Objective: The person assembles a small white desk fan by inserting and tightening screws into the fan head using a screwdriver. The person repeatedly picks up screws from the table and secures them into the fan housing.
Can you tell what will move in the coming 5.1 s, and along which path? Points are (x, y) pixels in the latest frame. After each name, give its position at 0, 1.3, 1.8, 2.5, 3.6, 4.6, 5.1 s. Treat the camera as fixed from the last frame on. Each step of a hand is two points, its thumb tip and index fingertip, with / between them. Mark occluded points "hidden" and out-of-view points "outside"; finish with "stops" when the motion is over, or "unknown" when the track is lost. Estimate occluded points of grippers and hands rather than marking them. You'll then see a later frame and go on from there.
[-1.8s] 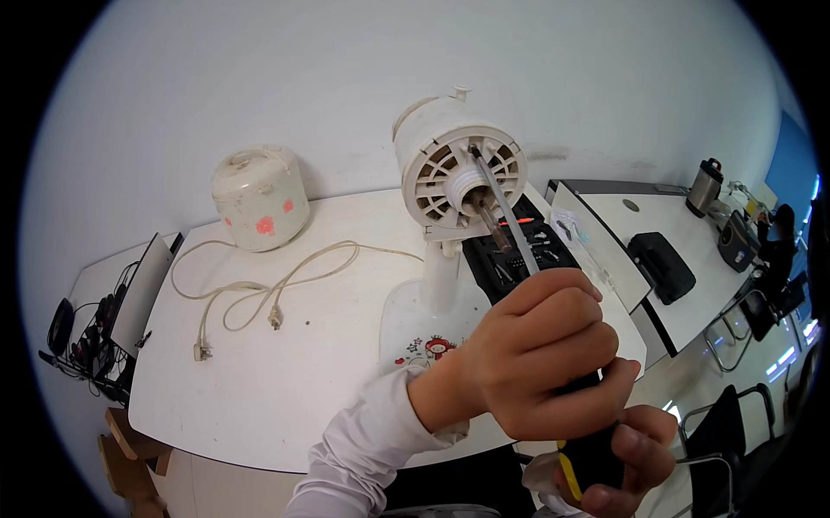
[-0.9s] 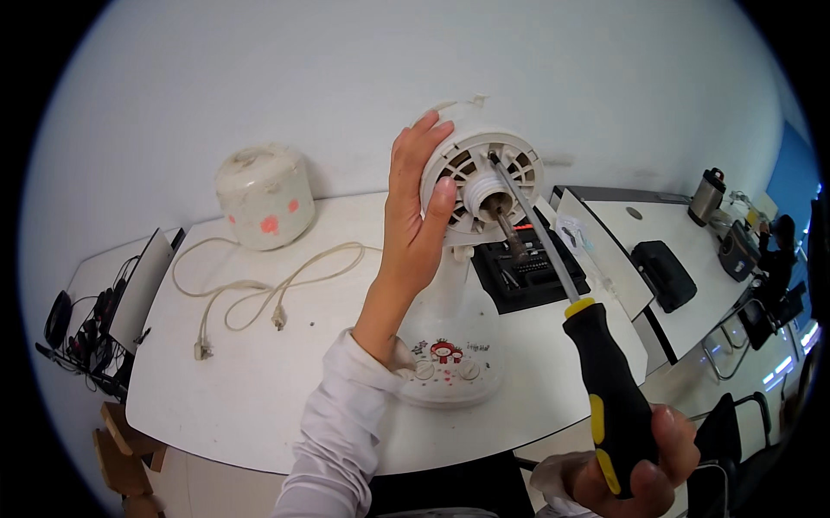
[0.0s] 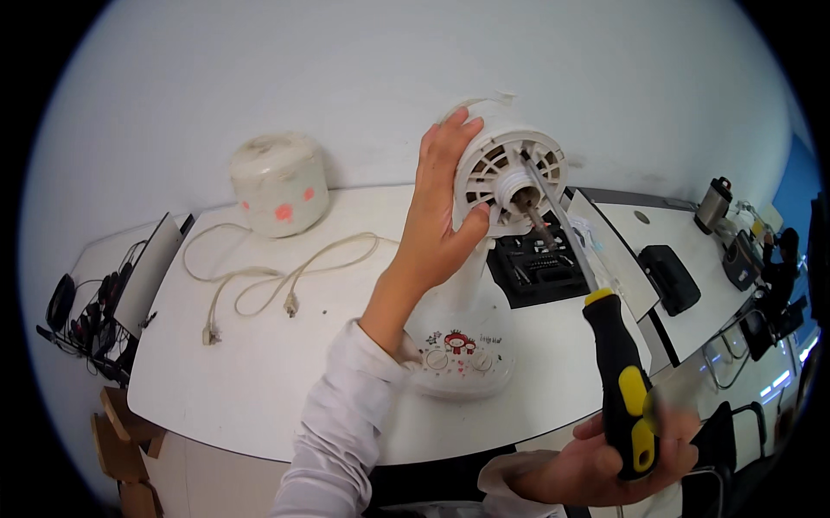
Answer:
black and yellow screwdriver: (603, 308) (600, 307) (610, 312) (565, 465) (516, 463) (514, 411) (580, 386)
small metal screw: (324, 312) hidden (355, 323) (282, 403) (280, 384) (336, 360) (426, 202)
left hand: (481, 207)/(483, 127) (319, 317)/(319, 312) (353, 324)/(350, 318) (334, 348)/(364, 340) (330, 339)/(363, 345) (347, 338)/(355, 342) (363, 215)/(415, 195)
right hand: (615, 456)/(667, 413) (603, 469)/(662, 395) (606, 435)/(653, 370) outside/(593, 503) outside/(546, 497) (575, 445)/(625, 398) (617, 498)/(665, 451)

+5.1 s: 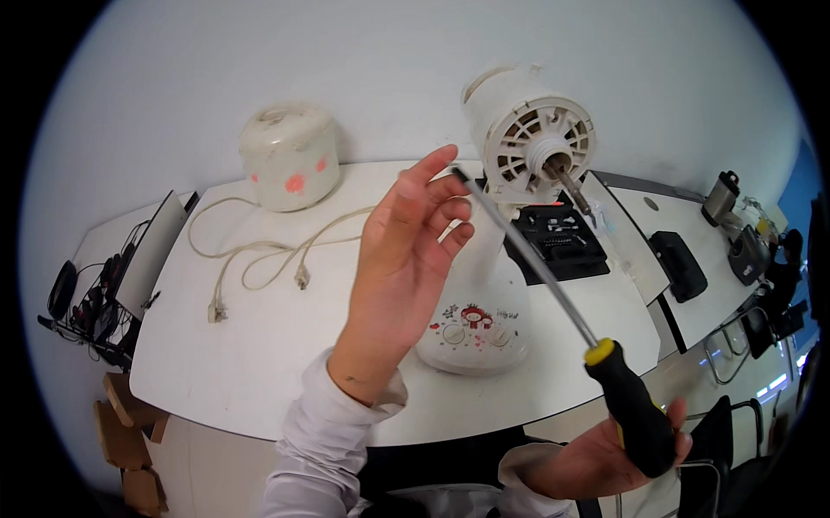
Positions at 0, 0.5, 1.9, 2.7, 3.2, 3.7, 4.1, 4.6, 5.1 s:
black and yellow screwdriver: (604, 360) (615, 339) (599, 314) (638, 319) (632, 327) (647, 325) (651, 319) (646, 316) (655, 311)
small metal screw: (454, 168) (517, 169) (511, 149) (515, 162) (509, 162) (518, 167) stops
left hand: (396, 174)/(444, 160) (513, 189)/(455, 139) (519, 194)/(503, 178) (534, 215)/(496, 172) (535, 221)/(498, 183) (537, 222)/(494, 179) (535, 216)/(499, 176) (534, 217)/(498, 178) (528, 213)/(499, 177)
right hand: (642, 474)/(685, 428) (619, 453)/(674, 433) (590, 417)/(661, 372) (643, 396)/(691, 363) (637, 409)/(679, 385) (638, 402)/(693, 383) (640, 404)/(707, 375) (625, 416)/(710, 380) (662, 398)/(713, 380)

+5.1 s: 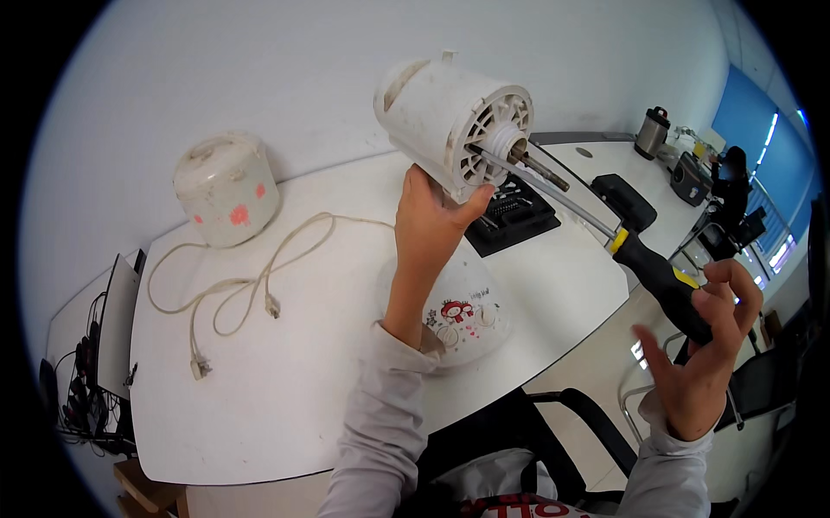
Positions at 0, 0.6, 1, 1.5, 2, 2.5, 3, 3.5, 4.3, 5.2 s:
black and yellow screwdriver: (625, 246) (617, 259) (622, 244) (622, 249) (608, 263) (604, 270) (602, 274) (601, 274) (600, 278) (601, 285)
right hand: (652, 317)/(693, 288) (644, 332)/(693, 310) (651, 314)/(685, 268) (648, 319)/(680, 274) (663, 316)/(655, 274) (673, 308)/(634, 287) (674, 301)/(627, 291) (669, 301)/(627, 292) (669, 308)/(624, 298) (671, 327)/(626, 300)

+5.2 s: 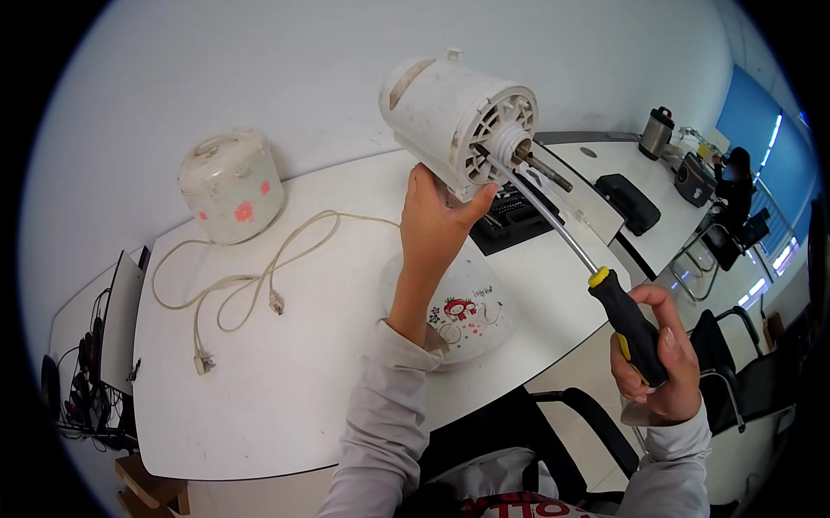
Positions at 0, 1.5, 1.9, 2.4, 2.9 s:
black and yellow screwdriver: (603, 284) (566, 336) (546, 352) (545, 321) (491, 300)
small white desk fan: (462, 190) (452, 199) (411, 190) stops
small metal screw: (479, 148) hidden (379, 132) stops
left hand: (493, 187)/(449, 160) (457, 200)/(436, 176) (433, 199)/(427, 175) (422, 210)/(402, 175) (416, 213)/(401, 171)
right hand: (672, 326)/(628, 299) (610, 370)/(592, 332) (587, 374)/(568, 348) (582, 340)/(561, 321) (508, 340)/(501, 302)

